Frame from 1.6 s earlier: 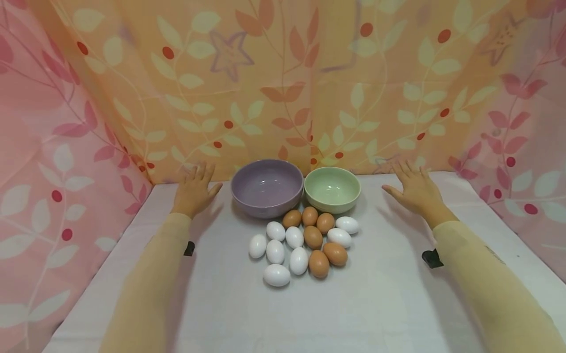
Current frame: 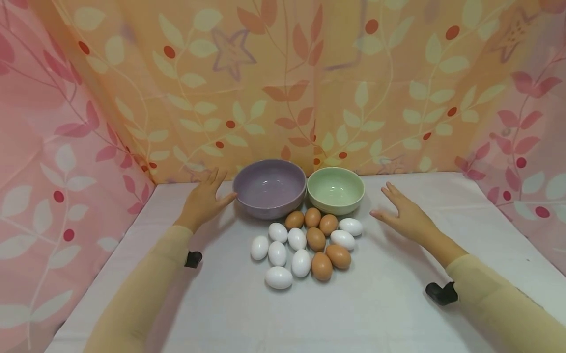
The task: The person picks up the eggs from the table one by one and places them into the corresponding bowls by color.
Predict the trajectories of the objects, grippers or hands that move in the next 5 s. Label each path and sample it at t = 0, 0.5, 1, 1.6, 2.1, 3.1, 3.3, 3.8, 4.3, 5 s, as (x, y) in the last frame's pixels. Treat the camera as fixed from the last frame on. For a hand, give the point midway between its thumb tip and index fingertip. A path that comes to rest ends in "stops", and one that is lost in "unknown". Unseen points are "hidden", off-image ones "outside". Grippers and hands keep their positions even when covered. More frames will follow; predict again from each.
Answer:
white egg: (351, 227) (351, 227) (351, 227) (351, 227) (351, 227) (350, 227) (350, 227) (350, 226) (355, 221) (345, 207)
right hand: (378, 200) (371, 207) (364, 217) (359, 218) (356, 219) (353, 223) (352, 223) (353, 224) (357, 219) (347, 204)

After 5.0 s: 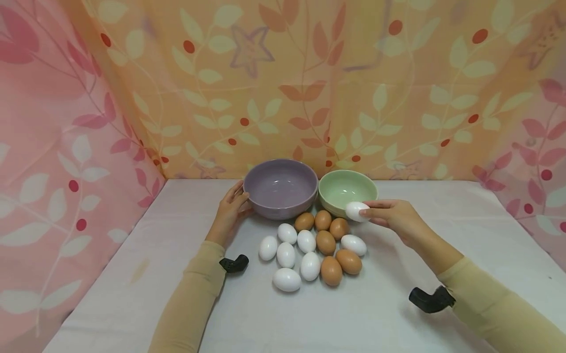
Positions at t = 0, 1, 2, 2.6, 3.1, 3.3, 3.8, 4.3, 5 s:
white egg: (357, 211) (315, 191) (289, 184) (278, 189) (274, 195) (274, 196) (275, 199) stops
right hand: (360, 208) (318, 187) (290, 181) (278, 187) (273, 194) (273, 195) (273, 199) stops

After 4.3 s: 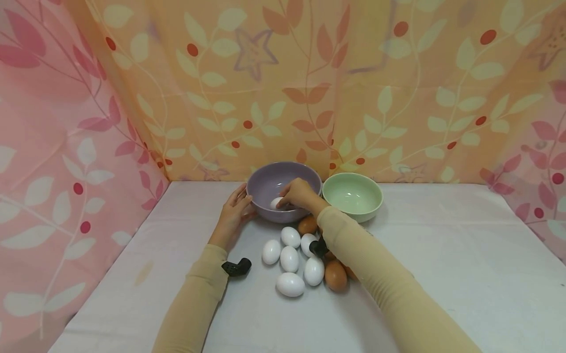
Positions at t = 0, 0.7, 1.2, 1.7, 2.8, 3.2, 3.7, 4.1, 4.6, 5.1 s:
right hand: (277, 203) (277, 204) (279, 203) (287, 187) (332, 201) (345, 208) (358, 219) (361, 226) (366, 234) (364, 241)

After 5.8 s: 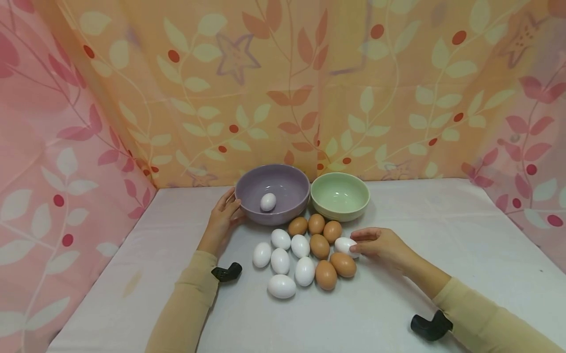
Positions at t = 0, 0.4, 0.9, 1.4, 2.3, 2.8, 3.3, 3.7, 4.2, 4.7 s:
white egg: (347, 247) (347, 247) (348, 245) (345, 236) (325, 215) (308, 205) (299, 196) (293, 189) (287, 185) (284, 185)
right hand: (349, 243) (348, 245) (350, 243) (346, 233) (326, 211) (308, 202) (300, 192) (294, 186) (287, 182) (282, 183)

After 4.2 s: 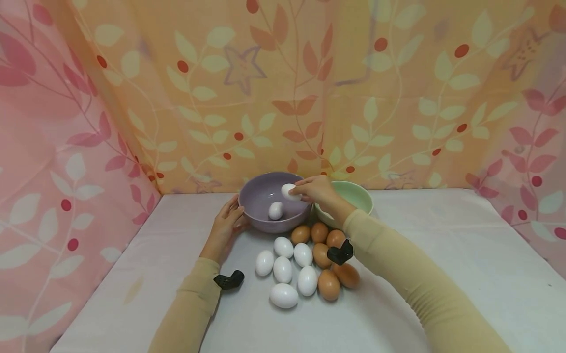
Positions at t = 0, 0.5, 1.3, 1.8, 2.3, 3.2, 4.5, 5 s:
white egg: (291, 192) (287, 192) (282, 192) (281, 196) (280, 202) (279, 206) stops
right hand: (291, 189) (286, 190) (281, 191) (280, 195) (279, 201) (278, 204) (288, 192) (308, 206)

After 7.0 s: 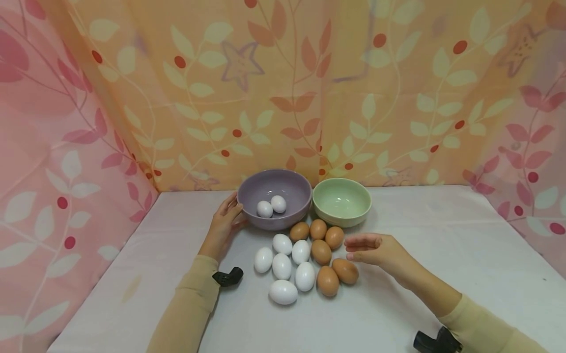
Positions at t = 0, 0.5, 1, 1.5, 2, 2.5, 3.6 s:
brown egg: (345, 271) (345, 271) (345, 271) (345, 271) (345, 270) (345, 262) (345, 208)
right hand: (345, 249) (346, 255) (346, 261) (344, 268) (343, 268) (344, 258) (344, 204)

